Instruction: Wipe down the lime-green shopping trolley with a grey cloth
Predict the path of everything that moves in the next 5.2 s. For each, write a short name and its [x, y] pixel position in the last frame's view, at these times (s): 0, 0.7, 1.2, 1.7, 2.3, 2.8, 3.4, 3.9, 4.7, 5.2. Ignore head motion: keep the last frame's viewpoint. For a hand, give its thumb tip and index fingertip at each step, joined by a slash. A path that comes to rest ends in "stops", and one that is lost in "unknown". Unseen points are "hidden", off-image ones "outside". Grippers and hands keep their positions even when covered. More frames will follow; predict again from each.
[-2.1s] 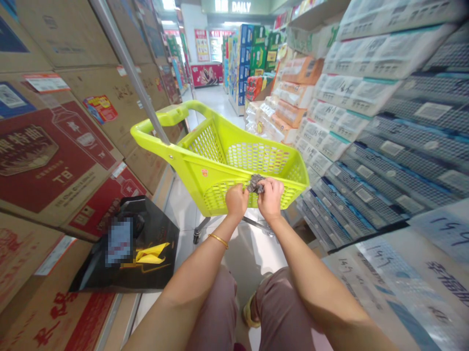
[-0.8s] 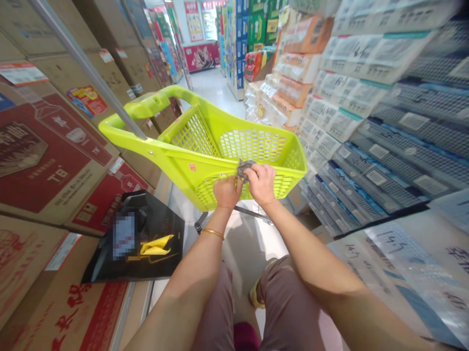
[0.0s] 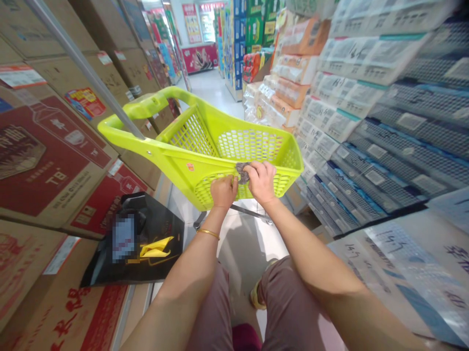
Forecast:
grey cloth: [243, 173] [240, 185] [239, 187] [237, 169] [242, 190] [251, 178] [250, 186] [253, 188] [250, 194] [248, 185]
left hand: [236, 177]/[232, 184] [234, 177]/[230, 182] [232, 176]/[229, 182] [231, 178]/[229, 181] [235, 184]/[232, 179] [246, 184]/[244, 183] [246, 186]/[242, 185] [249, 183]/[242, 184] [243, 186]/[242, 183] [241, 188]/[241, 184]
right hand: [248, 174]/[241, 169] [244, 186]/[239, 183] [243, 191]/[238, 188] [242, 175]/[236, 170] [248, 192]/[241, 189] [256, 182]/[250, 177] [254, 192]/[249, 190] [256, 188]/[250, 184] [253, 196]/[247, 193] [253, 188]/[246, 185]

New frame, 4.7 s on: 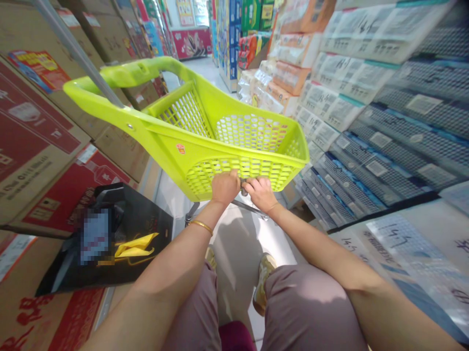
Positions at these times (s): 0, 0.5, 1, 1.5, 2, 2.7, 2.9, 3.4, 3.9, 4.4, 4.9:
lime-green shopping trolley: [206, 143] [205, 142] [206, 142] [205, 141] [206, 141] [207, 142] [207, 142] [209, 140] [207, 141] [196, 144] [191, 143]
grey cloth: [244, 186] [242, 175] [243, 190] [241, 176] [243, 166] [240, 178] [242, 171] [261, 152] [254, 160] [246, 175] [242, 170]
left hand: [236, 176]/[235, 174] [234, 179]/[234, 175] [233, 177]/[234, 172] [233, 178]/[233, 175] [233, 177]/[233, 177] [232, 179]/[234, 175] [235, 175]/[234, 174] [253, 158]/[253, 144] [248, 158]/[253, 149] [244, 159]/[243, 150] [238, 156]/[238, 152]
right hand: [247, 188]/[241, 185] [247, 179]/[239, 176] [243, 193]/[239, 190] [245, 181]/[240, 178] [247, 168]/[241, 163] [246, 182]/[238, 179] [248, 173]/[240, 169] [267, 160]/[258, 151] [259, 166]/[251, 164] [250, 176]/[243, 172] [246, 176]/[240, 174]

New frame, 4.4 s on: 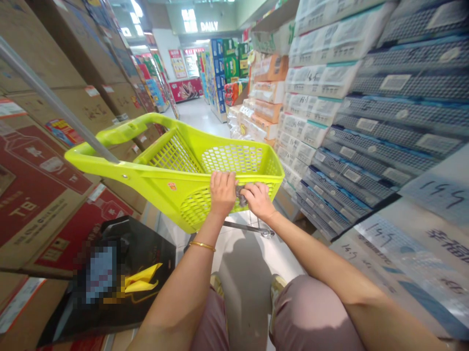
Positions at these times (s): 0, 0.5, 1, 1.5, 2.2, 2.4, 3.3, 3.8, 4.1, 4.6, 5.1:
lime-green shopping trolley: [195, 175] [191, 174] [188, 171] [186, 171] [191, 170] [192, 170] [188, 171] [187, 172] [186, 171] stops
grey cloth: [241, 195] [237, 192] [231, 186] [233, 204] [235, 190] [237, 180] [236, 186] [235, 207] [232, 193] [227, 203] [226, 186]
left hand: [236, 182]/[235, 174] [231, 180]/[231, 176] [224, 181]/[226, 176] [223, 181]/[224, 174] [230, 193]/[229, 188] [234, 191]/[232, 191] [231, 191]/[230, 192] [229, 190]/[227, 191] [226, 191]/[225, 191] [221, 191]/[220, 191] [221, 191]/[220, 191]
right hand: [244, 196]/[238, 193] [241, 196]/[235, 195] [235, 187]/[229, 183] [237, 206]/[233, 205] [242, 193]/[235, 189] [244, 185]/[235, 180] [240, 187]/[234, 183] [239, 211]/[235, 208] [236, 195]/[230, 192] [229, 208]/[226, 205] [230, 190]/[225, 186]

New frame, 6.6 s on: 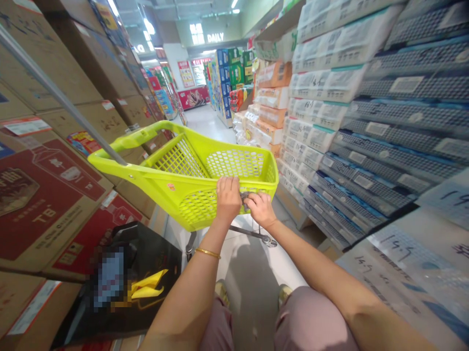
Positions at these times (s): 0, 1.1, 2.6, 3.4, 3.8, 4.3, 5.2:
grey cloth: [245, 200] [241, 212] [245, 187] [244, 197] [242, 194] [243, 205] [242, 209]
left hand: [238, 187]/[239, 179] [233, 189]/[235, 183] [241, 204]/[241, 199] [239, 200]/[238, 196] [237, 200]/[238, 202] [235, 200]/[238, 196] [235, 200]/[237, 197]
right hand: [248, 203]/[242, 201] [245, 215]/[241, 213] [255, 192]/[246, 187] [248, 196]/[242, 193] [248, 196]/[241, 195] [247, 206]/[243, 204] [245, 212]/[241, 210]

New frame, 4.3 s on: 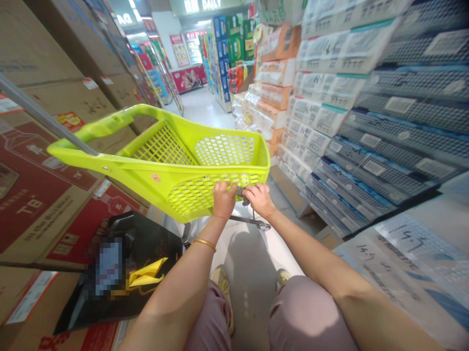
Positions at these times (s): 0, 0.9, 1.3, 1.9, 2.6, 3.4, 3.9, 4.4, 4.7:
grey cloth: [243, 194] [241, 198] [240, 178] [238, 200] [238, 189] [238, 180] [240, 201] [240, 178] [240, 168]
right hand: [246, 195]/[242, 194] [244, 201]/[240, 200] [246, 178]/[237, 176] [242, 202]/[239, 201] [244, 192]/[236, 190] [246, 180]/[237, 178] [243, 204]/[238, 202] [249, 177]/[240, 174] [251, 172]/[240, 164]

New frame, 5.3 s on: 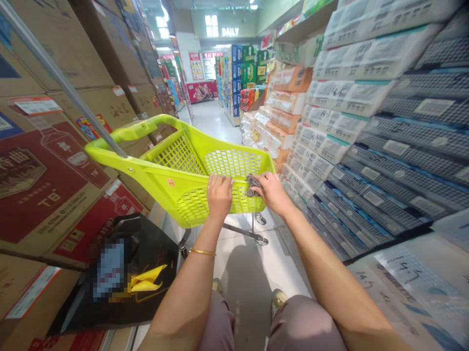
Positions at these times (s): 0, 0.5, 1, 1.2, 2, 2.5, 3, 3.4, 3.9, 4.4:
lime-green shopping trolley: [193, 175] [197, 180] [192, 186] [191, 187] stops
grey cloth: [253, 185] [260, 194] [244, 196] [256, 198] [241, 198] [272, 199] [242, 198] [256, 200] [237, 198] [263, 200]
left hand: [233, 182]/[234, 181] [241, 188]/[241, 190] [236, 195]/[239, 193] [237, 196]/[239, 195] [237, 195]/[240, 193] [237, 197]/[238, 195] stops
right hand: [253, 187]/[251, 178] [259, 193]/[257, 187] [245, 197]/[240, 189] [256, 198]/[253, 192] [241, 198]/[237, 190] [269, 199]/[266, 193] [246, 198]/[240, 190] [255, 198]/[251, 192] [242, 198]/[233, 191] [260, 199]/[257, 192]

